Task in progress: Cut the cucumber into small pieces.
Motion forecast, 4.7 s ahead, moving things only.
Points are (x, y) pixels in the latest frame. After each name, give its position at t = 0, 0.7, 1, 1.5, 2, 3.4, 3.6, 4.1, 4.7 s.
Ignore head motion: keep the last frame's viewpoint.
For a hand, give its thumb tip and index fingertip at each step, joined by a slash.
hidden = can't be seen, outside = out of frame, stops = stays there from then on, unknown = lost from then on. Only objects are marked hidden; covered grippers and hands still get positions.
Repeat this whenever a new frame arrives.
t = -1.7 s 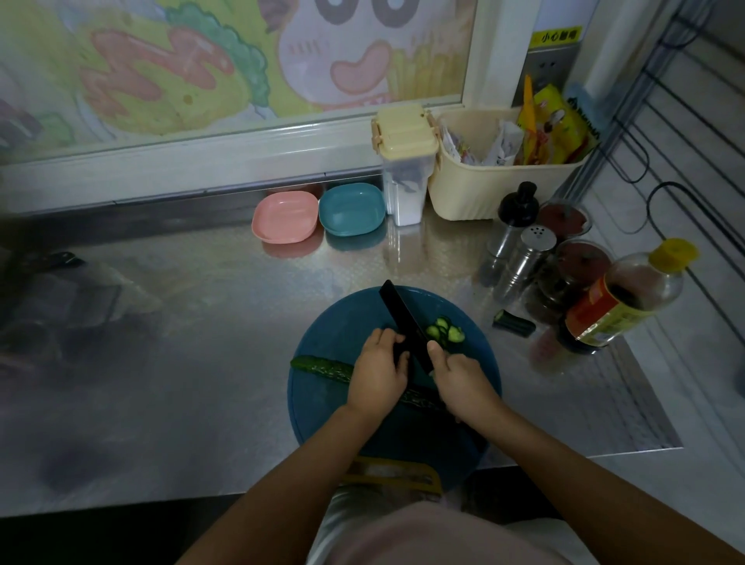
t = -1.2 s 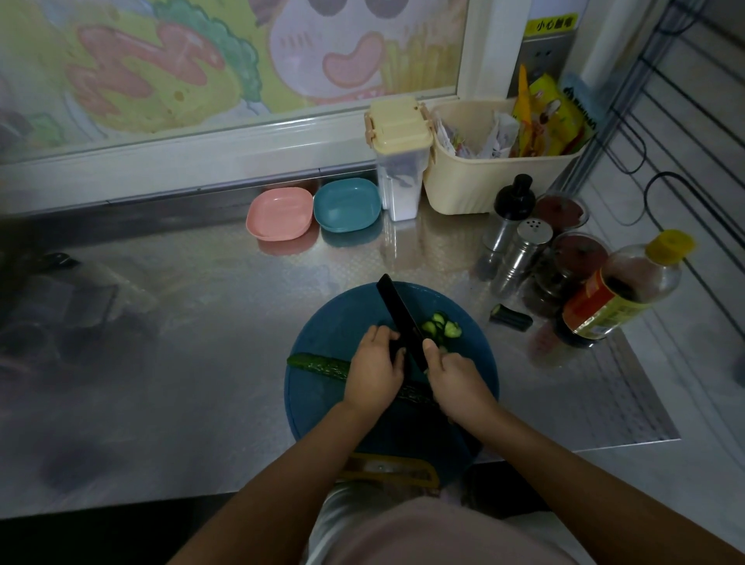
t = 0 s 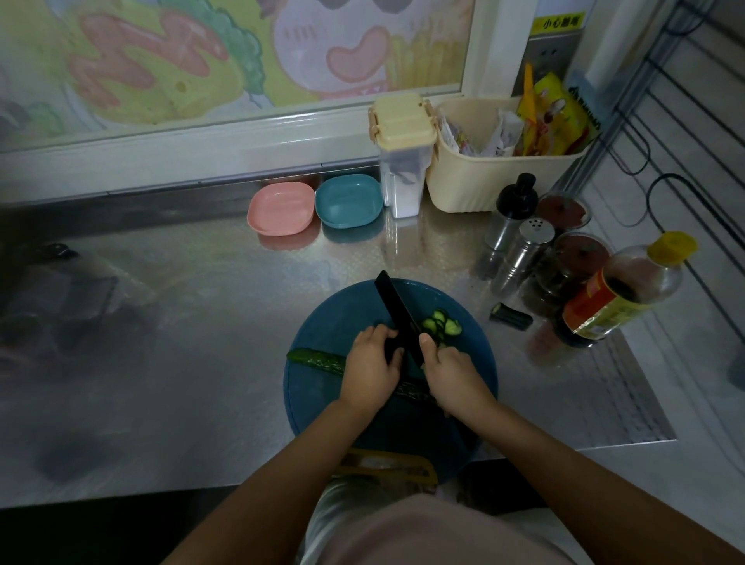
black kitchen knife: (402, 319) (399, 322) (403, 324) (399, 326) (390, 317) (388, 321) (398, 323) (400, 332) (387, 324)
left hand: (397, 347)/(394, 334) (396, 346)/(390, 340) (397, 346)/(391, 339) (396, 347)/(390, 341) (395, 348)/(391, 344) stops
right hand: (423, 332)/(423, 374) (421, 336)/(426, 383) (426, 339)/(430, 388) (424, 341)/(432, 391) (408, 329)/(412, 373) (409, 330)/(420, 376) (421, 334)/(430, 381) (423, 347)/(440, 396) (410, 333)/(418, 378)

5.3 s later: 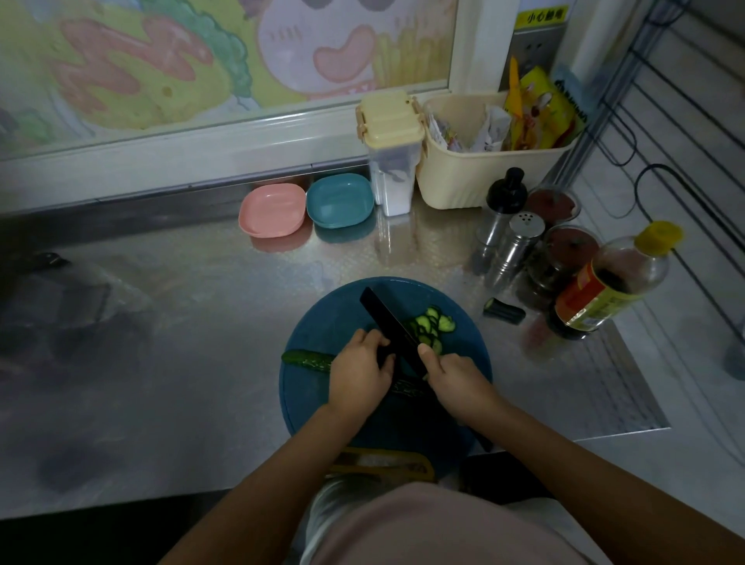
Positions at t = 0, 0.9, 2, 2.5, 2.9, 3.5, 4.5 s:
black kitchen knife: (395, 331) (381, 323) (381, 327) (402, 328) (399, 337) (407, 326) (385, 318)
shorter cut cucumber: (383, 354) (381, 355) (381, 355) (383, 366) (381, 381) (370, 323) (367, 336)
left hand: (390, 353)/(384, 342) (389, 356)/(383, 349) (389, 354)/(383, 348) (403, 374)/(391, 354) (401, 396)/(395, 378) (381, 339)/(380, 320) (373, 341)/(371, 322)
right hand: (419, 344)/(438, 391) (404, 331)/(413, 374) (405, 333)/(419, 376) (428, 337)/(448, 381) (427, 343)/(447, 386) (429, 335)/(438, 381) (409, 331)/(419, 379)

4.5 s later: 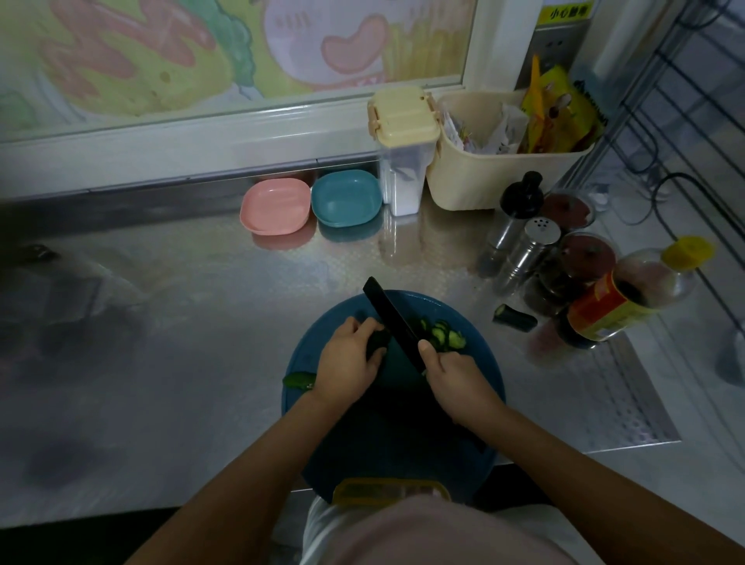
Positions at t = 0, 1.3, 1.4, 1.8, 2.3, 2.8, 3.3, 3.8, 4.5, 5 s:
black kitchen knife: (397, 325) (391, 324) (391, 324) (382, 322) (388, 325) (384, 326) (386, 324) (382, 328) (389, 329) (381, 329)
left hand: (382, 347)/(380, 327) (382, 350)/(376, 337) (383, 350)/(376, 338) (381, 350)/(378, 337) (382, 350)/(375, 339) (382, 350)/(376, 337) (383, 350)/(374, 340) stops
right hand: (422, 339)/(432, 389) (414, 339)/(427, 388) (413, 337)/(425, 386) (405, 334)/(416, 381) (413, 336)/(418, 380) (409, 337)/(418, 385) (413, 335)/(415, 379) (406, 338)/(412, 381) (413, 340)/(425, 389) (405, 340)/(419, 385)

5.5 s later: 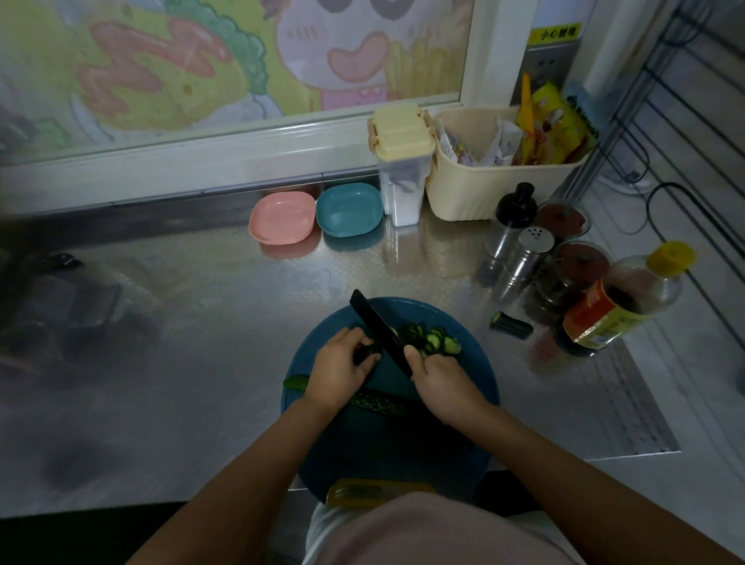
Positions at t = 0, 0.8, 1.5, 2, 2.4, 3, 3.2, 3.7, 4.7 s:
right hand: (408, 343)/(415, 390) (402, 345)/(415, 391) (403, 345)/(411, 391) (408, 350)/(419, 397) (405, 350)/(415, 399) (403, 355)/(412, 402) (410, 356)/(421, 404) (405, 358)/(418, 408) (398, 356)/(407, 403)

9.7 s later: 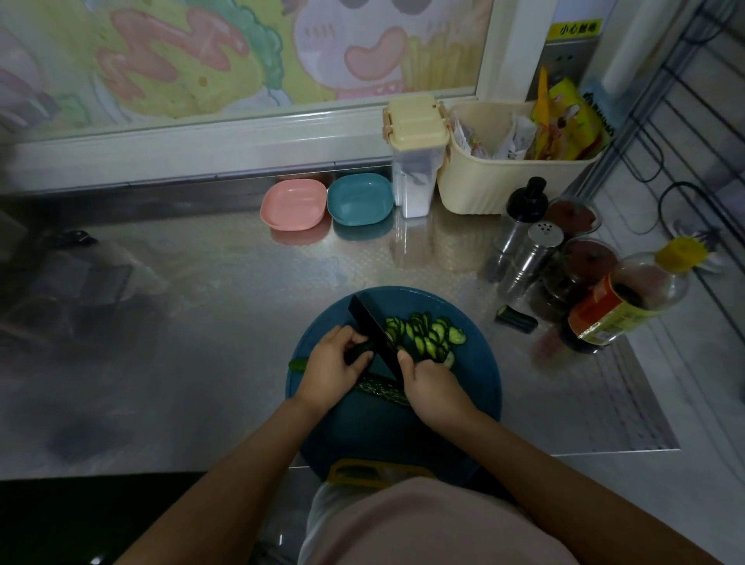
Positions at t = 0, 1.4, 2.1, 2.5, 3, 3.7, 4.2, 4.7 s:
black kitchen knife: (378, 337) (394, 362) (392, 343) (393, 344) (394, 344) (381, 347) (379, 343) (373, 343)
shorter cut cucumber: (356, 351) (357, 379) (390, 384) (391, 381) (392, 394) (348, 359) stops
long whole cucumber: (375, 387) (375, 387) (375, 387) (388, 418) (392, 435) (378, 430) stops
left hand: (369, 354)/(365, 347) (375, 392)/(368, 371) (405, 397)/(401, 380) (404, 396)/(400, 378) (404, 405)/(401, 390) (356, 363)/(351, 347) (364, 363)/(361, 349) (362, 362)/(361, 351)
right hand: (400, 348)/(410, 393) (420, 362)/(447, 404) (422, 347)/(447, 386) (425, 350)/(445, 390) (428, 347)/(446, 385) (406, 357)/(426, 404) (405, 354)/(426, 398) (399, 354)/(420, 397)

